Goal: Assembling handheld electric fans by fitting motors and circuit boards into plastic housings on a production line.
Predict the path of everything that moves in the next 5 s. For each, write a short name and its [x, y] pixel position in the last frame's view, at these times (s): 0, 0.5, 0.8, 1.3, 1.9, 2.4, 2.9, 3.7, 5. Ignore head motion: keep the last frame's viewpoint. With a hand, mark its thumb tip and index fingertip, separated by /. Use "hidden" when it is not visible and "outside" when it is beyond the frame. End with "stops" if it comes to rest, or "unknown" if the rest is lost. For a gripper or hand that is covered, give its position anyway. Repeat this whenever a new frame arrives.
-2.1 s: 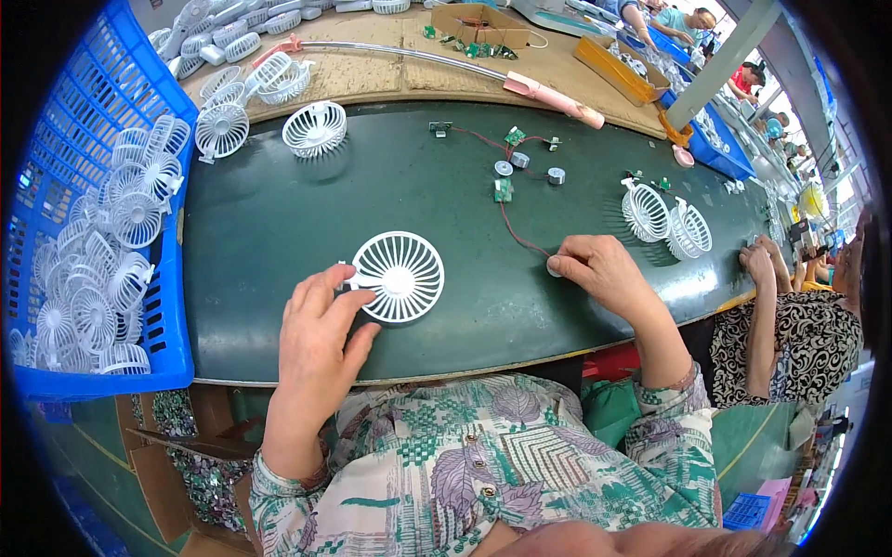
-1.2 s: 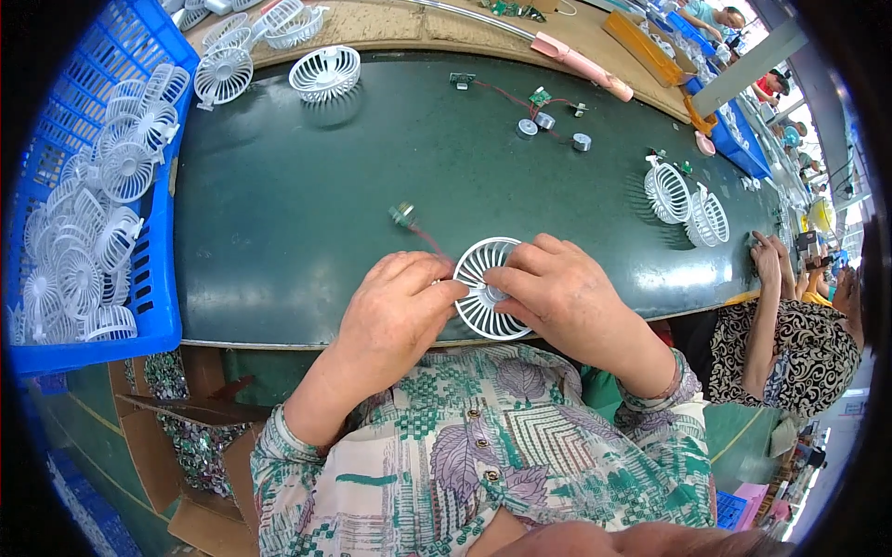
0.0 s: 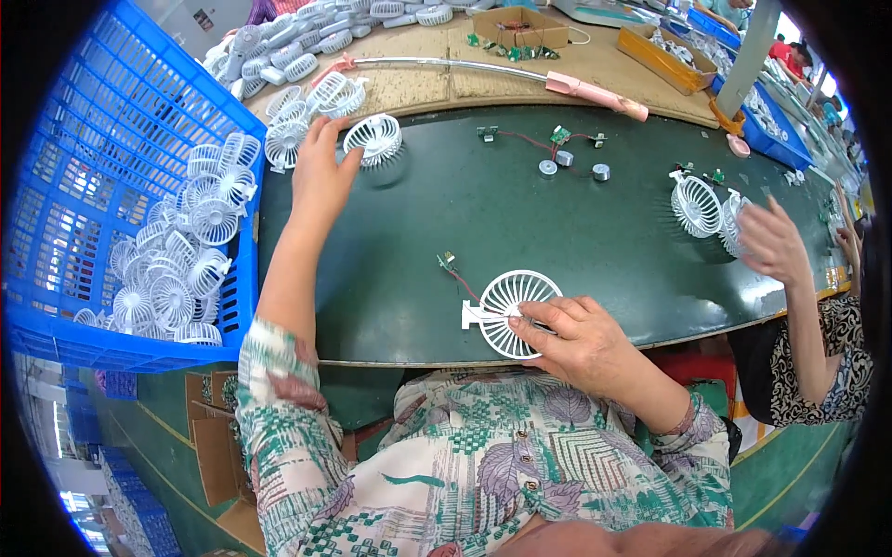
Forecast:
white round fan grille: [521, 313] [565, 275] [693, 194] [702, 197] stops
white round fan grille: [372, 141] [417, 211] [449, 242] [500, 274] [533, 321] [536, 333] [531, 321] [527, 316] [537, 321]
small motor wired to green circuit board: [514, 317] [554, 281] hidden hidden hidden hidden hidden hidden hidden
small motor wired to green circuit board: [548, 168] [548, 168] [548, 168] [548, 168] [564, 209] [555, 253] [574, 253] [529, 320] [529, 324]
left hand: [357, 149]/[343, 120] [409, 255]/[407, 225] [419, 276]/[424, 234] [472, 315]/[471, 292] [493, 346]/[500, 323] [492, 347]/[498, 334] [485, 338]/[492, 323] [481, 332]/[487, 317] [300, 116]/[305, 87]
right hand: [536, 362]/[514, 325] [560, 330]/[557, 297] [686, 223]/[690, 197] [607, 169]/[595, 146] [573, 186]/[562, 174] [553, 263]/[555, 238] [568, 266]/[574, 246] [531, 343]/[531, 316] [545, 371]/[523, 328]

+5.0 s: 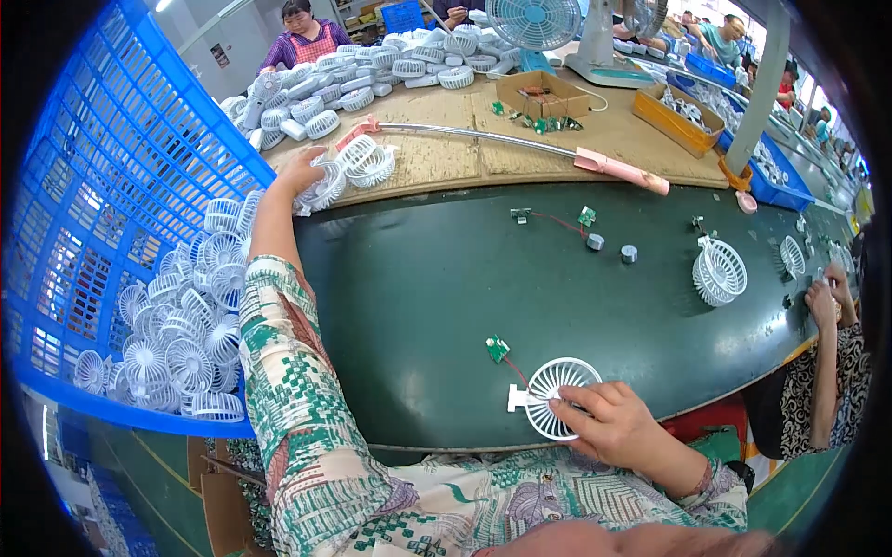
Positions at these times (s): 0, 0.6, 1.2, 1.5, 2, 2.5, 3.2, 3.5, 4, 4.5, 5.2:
white round fan grille: [564, 398] [564, 396] [568, 386] [672, 307] [719, 259] [723, 262] [723, 262] [723, 262] [723, 262] [723, 262] hidden
white round fan grille: [358, 155] [358, 155] [381, 231] [401, 239] [500, 346] [535, 374] [536, 366] [556, 390] [553, 392] [555, 391] [712, 286]
white round fan grille: [323, 182] [338, 209] [380, 306] [380, 306] [380, 306] [380, 306] [380, 306] [380, 306] [380, 306] [380, 306] [466, 336]
white round fan grille: hidden [314, 225] [325, 302] stops
white round fan grille: hidden [310, 173] [328, 210] [343, 240] stops
small motor wired to green circuit board: [556, 401] [558, 401] [553, 390] [661, 310] hidden hidden hidden hidden hidden hidden hidden
small motor wired to green circuit board: [595, 242] [595, 242] [595, 242] [595, 242] [595, 242] [589, 236] [619, 312] [590, 352] [551, 395] [552, 393] hidden
left hand: [319, 177]/[324, 147] [322, 206]/[343, 174] [349, 240]/[347, 229] [401, 271]/[398, 245] [490, 388]/[505, 358] [502, 410]/[511, 398] [506, 405]/[513, 387] [515, 411]/[526, 395] [517, 413]/[526, 398] [512, 407]/[518, 394] [487, 392]/[483, 366]
right hand: [571, 443]/[554, 407] [570, 440]/[554, 404] [566, 433]/[564, 404] [654, 355]/[668, 325] [694, 278]/[700, 249] [588, 248]/[587, 232] [612, 318]/[617, 302] [589, 365]/[596, 343] [562, 410]/[552, 386] [569, 441]/[551, 400] [701, 310]/[707, 282]

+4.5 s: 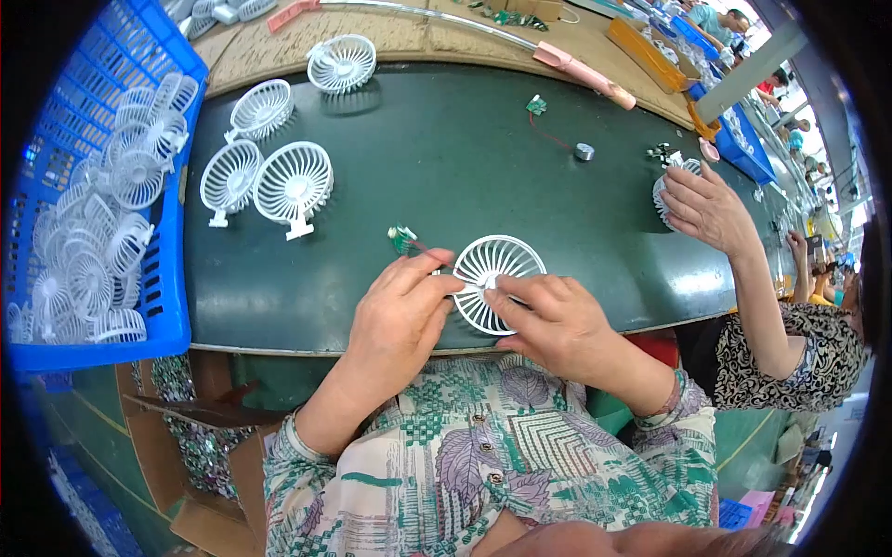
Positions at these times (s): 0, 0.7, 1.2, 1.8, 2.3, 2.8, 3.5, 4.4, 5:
white round fan grille: [499, 284] [669, 212] [683, 210] [683, 210] [683, 210] [683, 210] [683, 210] [683, 210] hidden
white round fan grille: [293, 182] [395, 214] [467, 258] [495, 286] [497, 290] [496, 292] [578, 236] [704, 232] [704, 232]
small motor wired to green circuit board: [584, 152] [584, 152] [584, 149] [559, 213] [491, 292] [489, 294] [566, 237] hidden hidden
left hand: [445, 303]/[452, 287] [416, 284]/[412, 251] [419, 300]/[431, 262] [441, 307]/[453, 290] [446, 305]/[457, 290] [447, 311]/[457, 294] [225, 223]/[214, 193] [240, 263]/[229, 221] [217, 511]/[205, 503]
right hand: [508, 349]/[491, 297] [653, 234]/[664, 208] [579, 153]/[580, 143] [551, 225]/[560, 203] [502, 308]/[489, 286] [513, 346]/[491, 292] [548, 281]/[553, 240] [617, 324]/[620, 295] [500, 388]/[474, 374]

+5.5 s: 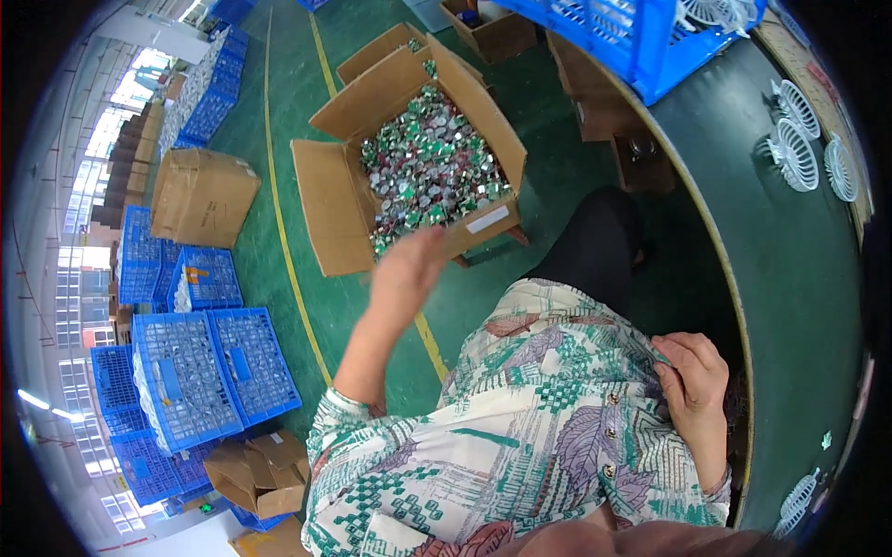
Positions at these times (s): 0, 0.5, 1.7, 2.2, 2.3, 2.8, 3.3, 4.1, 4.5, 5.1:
left hand: [436, 266]/[434, 230] [367, 259]/[368, 248] [445, 309]/[436, 303] [432, 269]/[430, 261] [410, 238]/[405, 224] [417, 231]/[396, 227] [424, 215]/[398, 214] [432, 221]/[408, 208] [432, 224]/[417, 215] [419, 197]/[422, 200]
right hand: [653, 368]/[659, 344] [618, 369]/[618, 343] [519, 297]/[513, 287] [485, 210]/[481, 180] [487, 195]/[491, 164] [477, 203]/[496, 167] [468, 201]/[491, 166] [463, 212]/[479, 175] [459, 211]/[476, 173] [451, 193]/[472, 171]

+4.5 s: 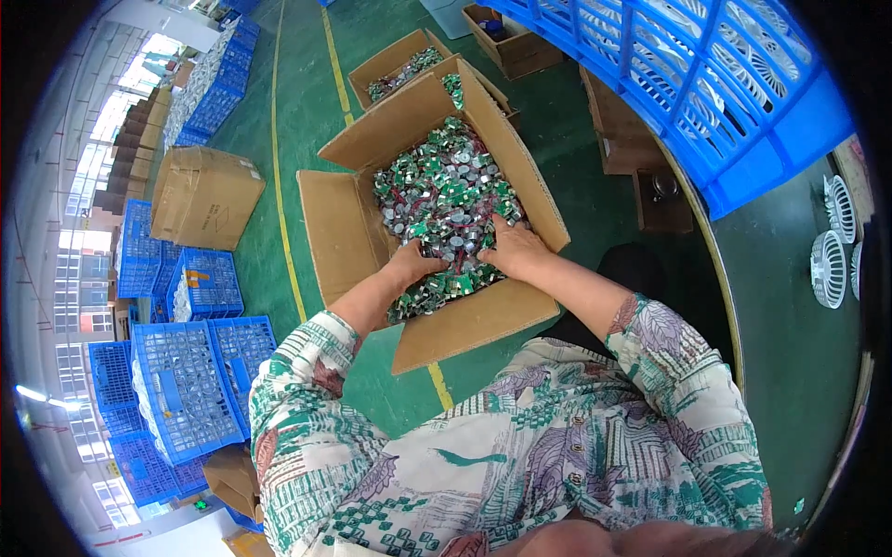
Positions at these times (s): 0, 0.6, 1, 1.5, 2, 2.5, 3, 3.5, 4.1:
tangled bunch of motors and circuit boards: [454, 262] [450, 262] [454, 265] [463, 256] [465, 258] [467, 253] [437, 241] [344, 217] [346, 219]
left hand: [449, 266]/[432, 250] [437, 237]/[439, 239] [449, 249]/[446, 244] [452, 230]/[448, 225] [449, 232]/[451, 222] [441, 226]/[452, 221] [404, 222]/[406, 201] [278, 199]/[294, 167] [280, 181]/[298, 147]
right hand: [479, 258]/[499, 214] [472, 239]/[494, 209] [474, 248]/[497, 210] [473, 221]/[493, 201] [475, 226]/[485, 206] [478, 220]/[478, 207] [435, 203]/[454, 181] [320, 155]/[345, 145] [305, 144]/[342, 146]

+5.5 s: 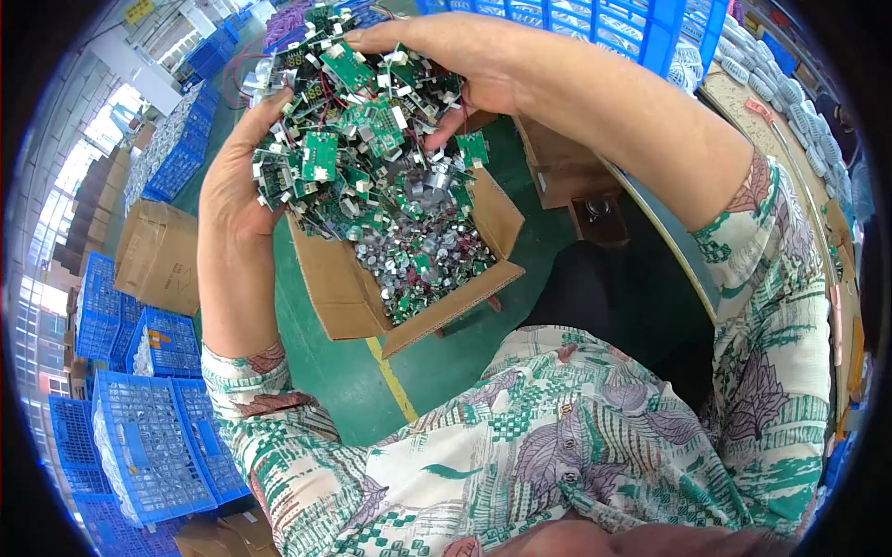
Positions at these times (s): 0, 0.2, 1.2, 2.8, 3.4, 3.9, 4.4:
tangled bunch of motors and circuit boards: [360, 132] [368, 112] [825, 135] [762, 350] [804, 301] [797, 302] [805, 309]
left hand: [281, 93]/[296, 80] [277, 66]/[299, 58] unknown
right hand: [334, 46]/[354, 79] [346, 6]/[345, 50] unknown

